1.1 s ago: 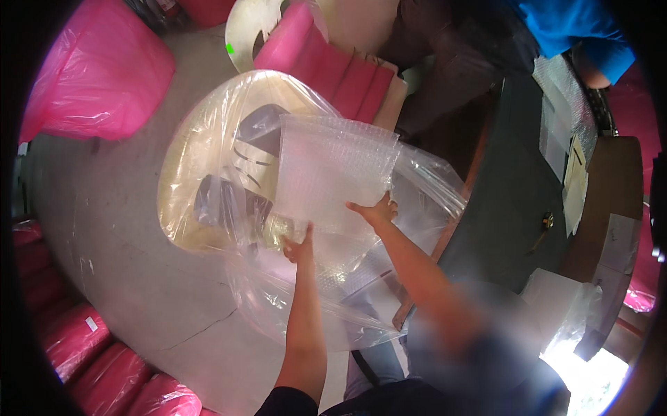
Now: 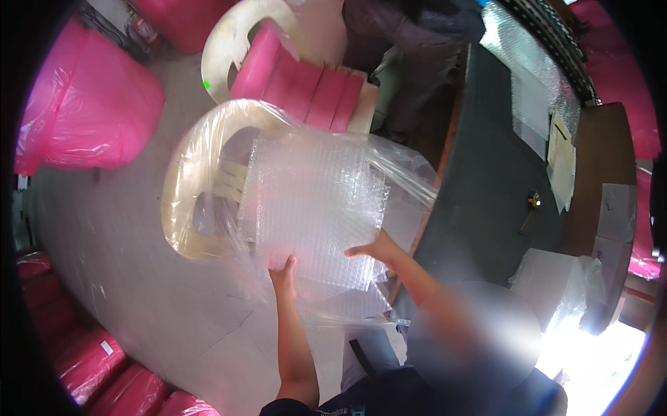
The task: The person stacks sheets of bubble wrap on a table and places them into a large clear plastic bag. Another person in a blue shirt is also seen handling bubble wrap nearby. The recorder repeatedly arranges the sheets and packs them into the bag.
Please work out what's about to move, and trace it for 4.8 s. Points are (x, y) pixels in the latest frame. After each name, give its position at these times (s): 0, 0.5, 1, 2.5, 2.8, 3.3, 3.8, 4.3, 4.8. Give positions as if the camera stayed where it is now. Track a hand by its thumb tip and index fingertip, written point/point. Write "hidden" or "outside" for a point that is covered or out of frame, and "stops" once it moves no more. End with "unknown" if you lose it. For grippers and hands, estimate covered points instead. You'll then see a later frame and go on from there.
stack of bubble wrap sheets: (316, 208) (528, 226) (503, 254) (444, 257) (410, 275) (412, 263) (424, 259) (403, 284) (413, 271)
bubble wrap sheet: hidden hidden hidden (492, 223) (498, 215) (497, 204) (415, 249) hidden hidden
bubble wrap sheet: hidden hidden hidden hidden hidden hidden (483, 218) (514, 228) hidden
bubble wrap sheet: hidden hidden hidden hidden hidden hidden hidden (538, 260) (470, 252)
left hand: (295, 255)/(275, 246) (492, 291)/(475, 263) (468, 288)/(439, 268) (420, 281)/(392, 261) (395, 297)/(376, 275) (394, 288)/(375, 275) (405, 286)/(380, 272) (386, 302)/(367, 286) (396, 294)/(377, 284)
right hand: (347, 253)/(360, 223) (514, 305)/(516, 284) (505, 307)/(497, 304) (436, 282)/(431, 260) (482, 245)/(488, 228) (477, 240)/(486, 222) (416, 306)/(411, 303) (528, 244)/(520, 241) (496, 258)/(506, 250)

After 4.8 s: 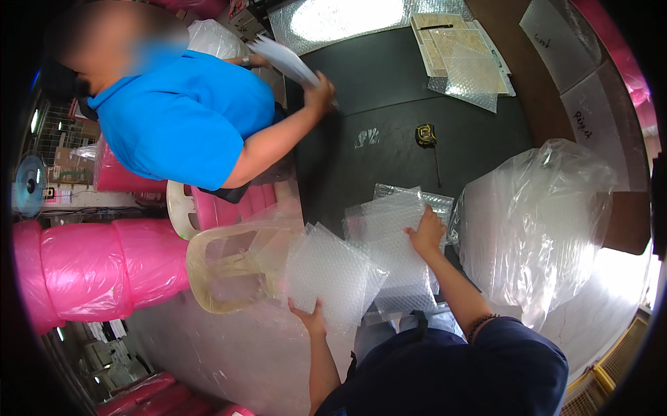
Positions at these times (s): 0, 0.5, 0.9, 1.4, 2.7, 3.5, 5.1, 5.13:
stack of bubble wrap sheets: (331, 276) (348, 267) (345, 276) (346, 274) (351, 285) (361, 295) (389, 277) (390, 278)
bubble wrap sheet: (386, 234) (345, 246) hidden hidden hidden hidden hidden hidden
bubble wrap sheet: hidden (405, 241) (392, 246) (412, 248) (349, 279) hidden hidden hidden
bubble wrap sheet: hidden hidden hidden hidden (408, 245) (325, 262) hidden hidden
left hand: (315, 298)/(300, 295) (320, 298)/(322, 290) (331, 294)/(317, 295) (329, 296)/(317, 280) (331, 289)/(320, 275) (312, 288)/(313, 279) (362, 294)/(356, 278) (362, 294)/(356, 278)
right hand: (412, 226)/(426, 209) (325, 297)/(318, 281) (404, 251)/(416, 226) (445, 243)/(455, 235) (332, 298)/(319, 287) (389, 285)/(372, 290) (387, 332)/(376, 317) (387, 332)/(376, 317)

